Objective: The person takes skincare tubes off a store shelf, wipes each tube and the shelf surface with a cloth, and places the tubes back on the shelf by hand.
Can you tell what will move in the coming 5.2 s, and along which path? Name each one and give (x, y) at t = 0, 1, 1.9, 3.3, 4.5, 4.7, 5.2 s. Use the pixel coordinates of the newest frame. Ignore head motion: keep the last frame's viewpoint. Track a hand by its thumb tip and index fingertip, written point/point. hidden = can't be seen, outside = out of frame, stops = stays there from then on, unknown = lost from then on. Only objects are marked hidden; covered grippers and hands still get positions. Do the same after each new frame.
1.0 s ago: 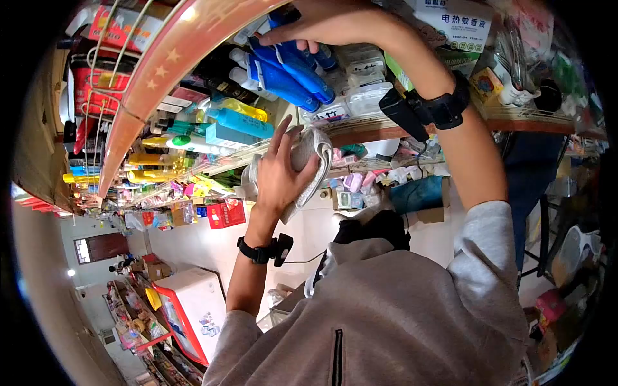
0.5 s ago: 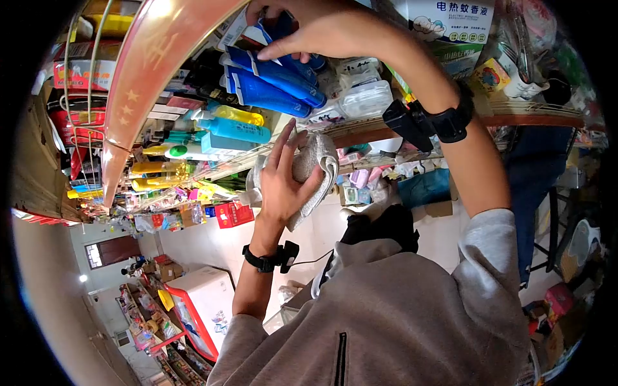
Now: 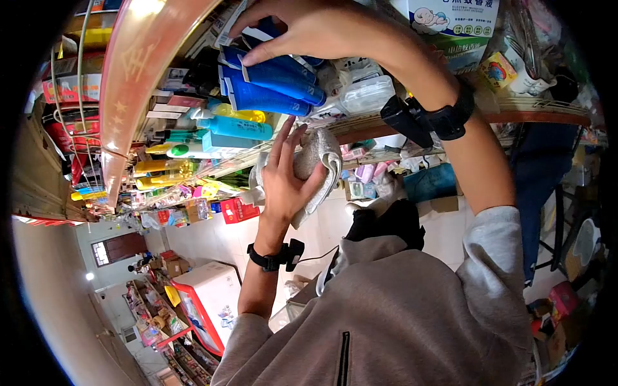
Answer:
white-grey cleaning cloth: (319, 160) (318, 159) (319, 157) (351, 174) (360, 155) stops
blue skincare tube: (305, 57) (305, 57) (305, 57) (288, 38) (300, 47) (304, 41) (308, 36)
left hand: (320, 164)/(304, 127) (324, 161)/(306, 126) (324, 159)/(308, 124) (360, 157)/(322, 102) (363, 118)/(319, 85) (366, 113)/(320, 80) (369, 112)/(320, 78)
right hand: (251, 61)/(243, 29) (235, 56)/(244, 31) (231, 41)/(241, 25) (297, 41)/(280, 10) (306, 41)/(307, 28) (312, 33)/(313, 23) (307, 25)/(309, 8)

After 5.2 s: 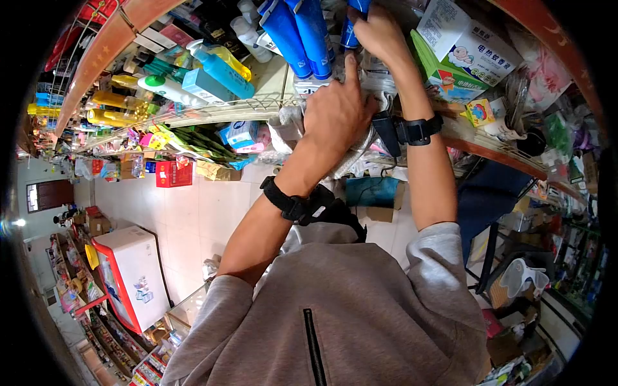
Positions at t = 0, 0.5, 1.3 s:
white-grey cleaning cloth: (355, 137) (358, 140) (347, 157)
blue skincare tube: (353, 19) (352, 20) (372, 15)
left hand: (375, 102)/(344, 57) (376, 101)/(343, 60) (355, 133)/(331, 106)
right hand: (354, 11)/outside (351, 13)/outside (380, 3)/(379, 4)

